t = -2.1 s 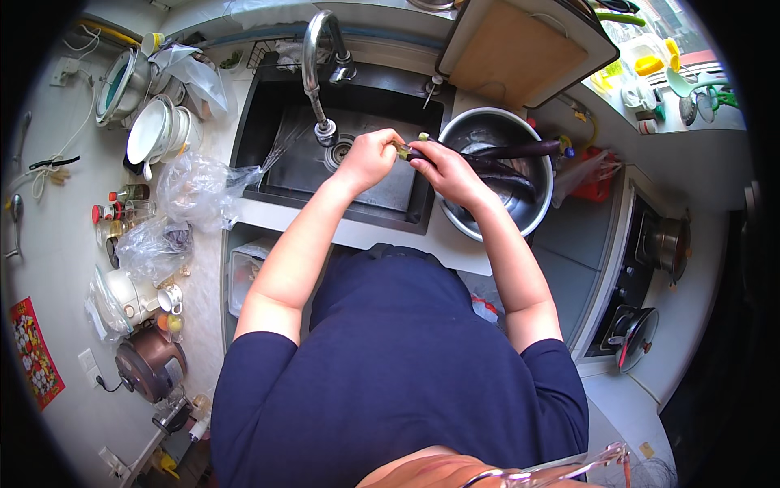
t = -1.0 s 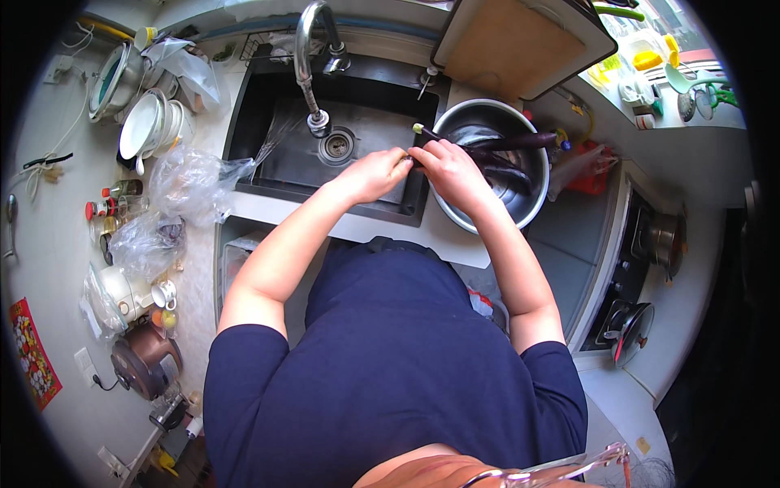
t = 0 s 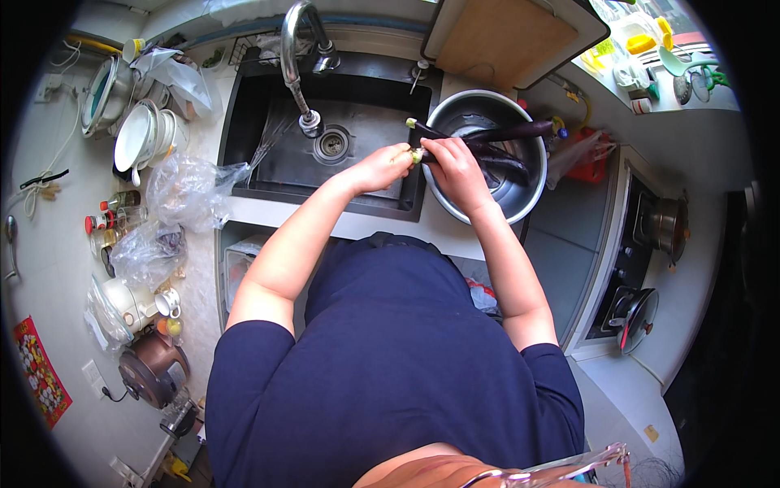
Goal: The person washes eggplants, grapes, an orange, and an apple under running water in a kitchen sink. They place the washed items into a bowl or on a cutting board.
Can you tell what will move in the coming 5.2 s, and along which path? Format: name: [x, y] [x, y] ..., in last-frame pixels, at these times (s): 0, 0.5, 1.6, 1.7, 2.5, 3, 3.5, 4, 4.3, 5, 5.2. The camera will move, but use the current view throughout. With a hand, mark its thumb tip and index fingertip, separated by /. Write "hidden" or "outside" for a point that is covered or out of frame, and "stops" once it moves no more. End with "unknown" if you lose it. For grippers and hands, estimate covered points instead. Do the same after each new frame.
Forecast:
eggplant calyx scraps: hidden hidden [400, 149] [396, 145] [367, 143] [350, 143] [352, 149] [320, 154] [287, 186] hidden hidden
left hand: [411, 154]/[409, 167] [422, 134]/[426, 140] [416, 157]/[413, 158] [414, 156]/[411, 157] [405, 160]/[396, 152] [359, 143]/[362, 138] [360, 143]/[360, 144] [335, 137]/[336, 130] [297, 159]/[300, 159] [304, 183]/[304, 178] [298, 191]/[296, 185]
right hand: [433, 163]/[427, 144] [432, 143]/[434, 124] [433, 169]/[424, 151] [435, 169]/[426, 150] [418, 171]/[409, 159] [413, 155]/[421, 139] [435, 139]/[441, 130] [549, 160]/[549, 152] [615, 242]/[618, 247] [624, 244]/[623, 243] [607, 239]/[612, 233]

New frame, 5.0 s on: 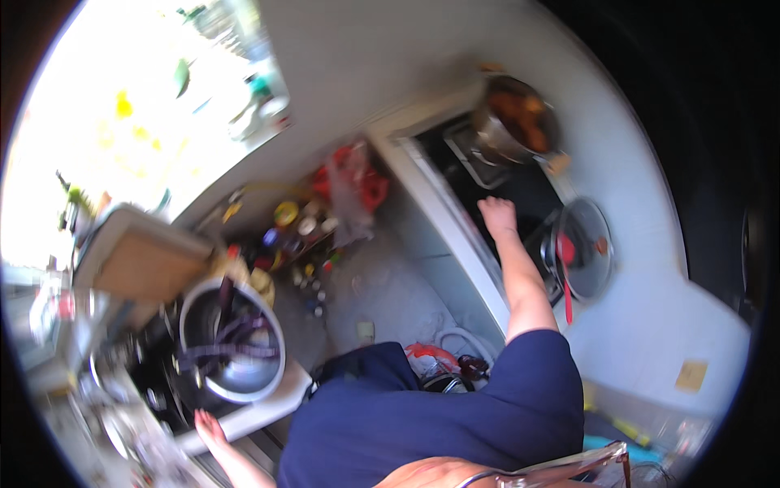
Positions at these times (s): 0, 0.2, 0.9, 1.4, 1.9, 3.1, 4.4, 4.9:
long purple eggplant: [229, 350] [229, 350] [229, 350] [229, 350] [229, 350] hidden hidden [196, 370]
stainless steel basin: [232, 340] [232, 340] [247, 316] [232, 340] [197, 378] [196, 367] [205, 363] [205, 363]
left hand: [194, 411]/[195, 405] [197, 416]/[197, 410] [237, 479]/[238, 482] [198, 399]/[204, 400] [189, 397]/[185, 389] [191, 371]/[182, 357] [188, 365]/[189, 359] [189, 377]/[192, 373]
right hand: [488, 208]/[487, 208] [453, 236]/[454, 224] [313, 291]/[323, 278] [305, 337]/[305, 324] [241, 372]/[240, 358] [205, 370]/[194, 353] [144, 355]/[144, 346] [196, 352]/[196, 359]

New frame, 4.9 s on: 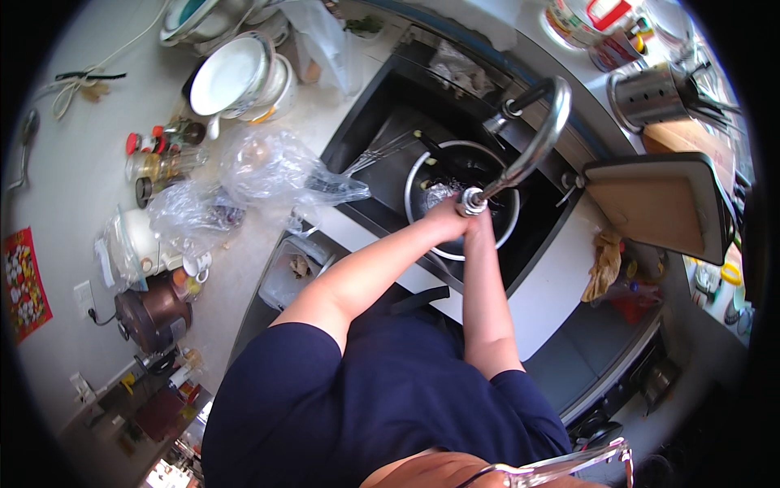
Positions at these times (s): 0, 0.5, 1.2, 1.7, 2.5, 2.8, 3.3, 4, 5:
long purple eggplant: [461, 201] [455, 204] [442, 218] [425, 228] [414, 221] [411, 220] [421, 192] [430, 228] [420, 227]
long purple eggplant: [466, 195] [466, 195] [466, 195] [466, 195] [466, 195] [466, 195] [453, 200] [444, 215] [437, 213]
left hand: [473, 214]/[466, 205] [452, 212]/[445, 204] [436, 231]/[429, 217] [444, 228]/[437, 227] [430, 219]/[429, 214] [429, 215]/[424, 219] [415, 204]/[416, 199] [451, 226]/[451, 222] [435, 221]/[437, 204]
right hand: [472, 185]/[463, 188] [472, 178]/[464, 182] [486, 185]/[477, 190] [462, 189]/[459, 190] [463, 185]/[442, 175] [464, 176]/[449, 173] [455, 194]/[447, 186] [460, 187]/[451, 187] [455, 183]/[441, 183]

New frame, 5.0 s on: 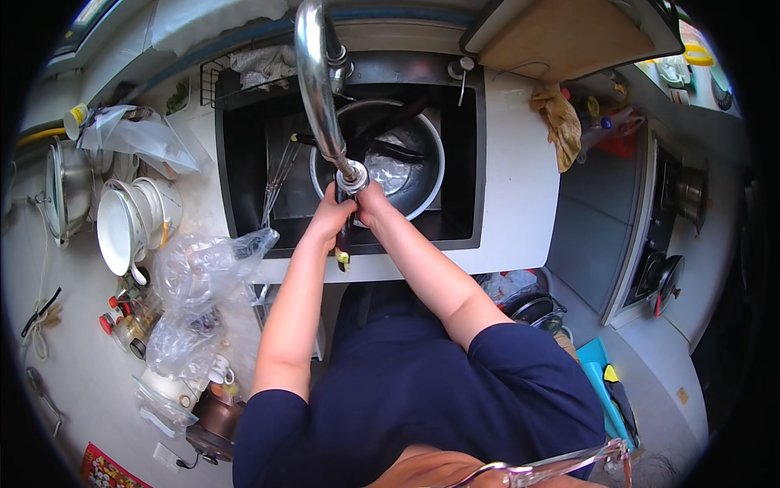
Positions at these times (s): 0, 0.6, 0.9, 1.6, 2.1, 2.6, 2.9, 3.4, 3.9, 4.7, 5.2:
long purple eggplant: [342, 226] [355, 225] [315, 213] [345, 190] [347, 221] [333, 217] [331, 198] [310, 194] [345, 193] [343, 216] [334, 169]
long purple eggplant: [350, 201] [362, 218] [323, 204] [361, 215] [361, 223] [349, 216] [346, 207] [320, 183] [364, 203] [357, 214] [342, 168]
long purple eggplant: [372, 146] [372, 146] [372, 146] [367, 162] [382, 174] [362, 194] [335, 221] [308, 200] [353, 212] [351, 228] [333, 182]
long purple eggplant: [392, 120] [392, 120] [392, 120] [392, 120] [392, 120] [392, 120] [392, 120] [383, 140] [374, 148] [372, 185] [324, 176]
left hand: [358, 205]/[353, 187] [368, 201]/[362, 189] [326, 226]/[326, 213] [367, 195]/[369, 191] [368, 225]/[365, 208] [350, 229]/[351, 217] [354, 208]/[347, 196] [333, 198]/[327, 186] [365, 182]/[361, 171] [360, 220]/[358, 205] [350, 176]/[361, 167]
right hand: [355, 155]/[345, 163] [363, 150]/[348, 163] [362, 132]/[343, 139] [371, 181]/[365, 182] [375, 143]/[363, 145] [376, 139]/[372, 143] [361, 142]/[350, 156] [401, 128]/[402, 134] [367, 160]/[379, 149] [378, 133]/[371, 139] [372, 186]/[368, 168]

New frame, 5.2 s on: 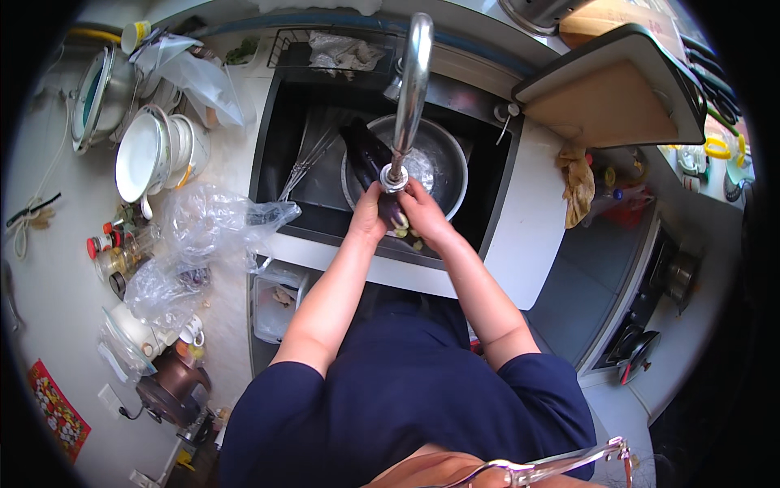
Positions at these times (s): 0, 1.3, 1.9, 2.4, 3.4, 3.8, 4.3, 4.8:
long purple eggplant: [366, 168] [375, 165] [385, 181] [381, 166] [349, 163] [338, 157] [370, 173] [381, 177]
long purple eggplant: [378, 168] [386, 158] [398, 174] [390, 160] [358, 152] [353, 150] [382, 165] [393, 168]
long purple eggplant: [385, 165] [341, 203] [351, 258] [336, 229] [234, 258] [231, 255] [299, 235] [314, 234]
white ceramic bowl: [138, 155] [138, 155] [138, 155] [138, 155] [138, 155] [138, 155] [138, 155] [156, 136]
left hand: [378, 179]/[389, 174] [388, 166]/[398, 162] [405, 190]/[401, 179] [407, 189]/[381, 169] [363, 224]/[348, 186] [345, 208]/[351, 183] [312, 206]/[301, 183] [139, 183]/[146, 185]
right hand: [397, 193]/[396, 177] [429, 168]/[420, 159] [406, 103]/[401, 99] [413, 142]/[393, 162] [354, 191]/[354, 191] [354, 213]/[367, 167] [394, 217]/[405, 173] [409, 223]/[422, 178]

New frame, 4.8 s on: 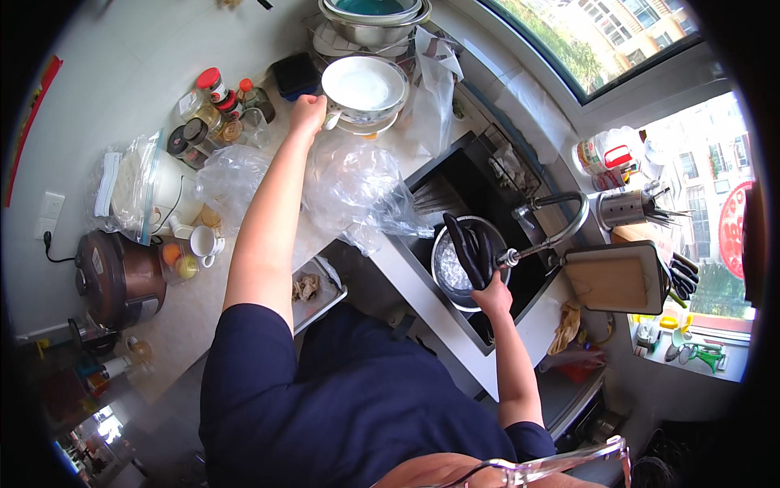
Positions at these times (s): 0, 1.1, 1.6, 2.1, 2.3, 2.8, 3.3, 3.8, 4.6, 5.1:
long purple eggplant: [464, 254] [490, 236] [395, 209] [504, 324] [515, 316] [531, 303] [527, 310] [520, 324] stops
long purple eggplant: [475, 254] [505, 236] [416, 199] [512, 322] [522, 316] [537, 301] [534, 307] [526, 323] stops
long purple eggplant: [486, 253] [519, 233] [444, 201] [531, 327] [540, 318] [552, 309] [549, 313] [553, 321] stops
white ceramic bowl: [364, 85] [355, 92] [410, 221] [504, 326] [528, 311] [524, 310] [529, 314] stops
left hand: [323, 95]/[317, 102] [330, 109]/[326, 108] [376, 242]/[377, 228] [480, 328]/[482, 319] [509, 319]/[509, 312] [504, 318]/[504, 307] [512, 324]/[511, 313] [511, 323]/[508, 315] [515, 320]/[507, 312] [525, 325]/[515, 314]
right hand: [476, 292]/[497, 269] [496, 288]/[522, 258] [447, 270]/[473, 222] [517, 365]/[538, 342] [525, 352]/[546, 332] [535, 339]/[554, 320] [529, 344]/[553, 327] [549, 334]/[557, 323] [551, 330]/[560, 324] [546, 340]/[552, 331]

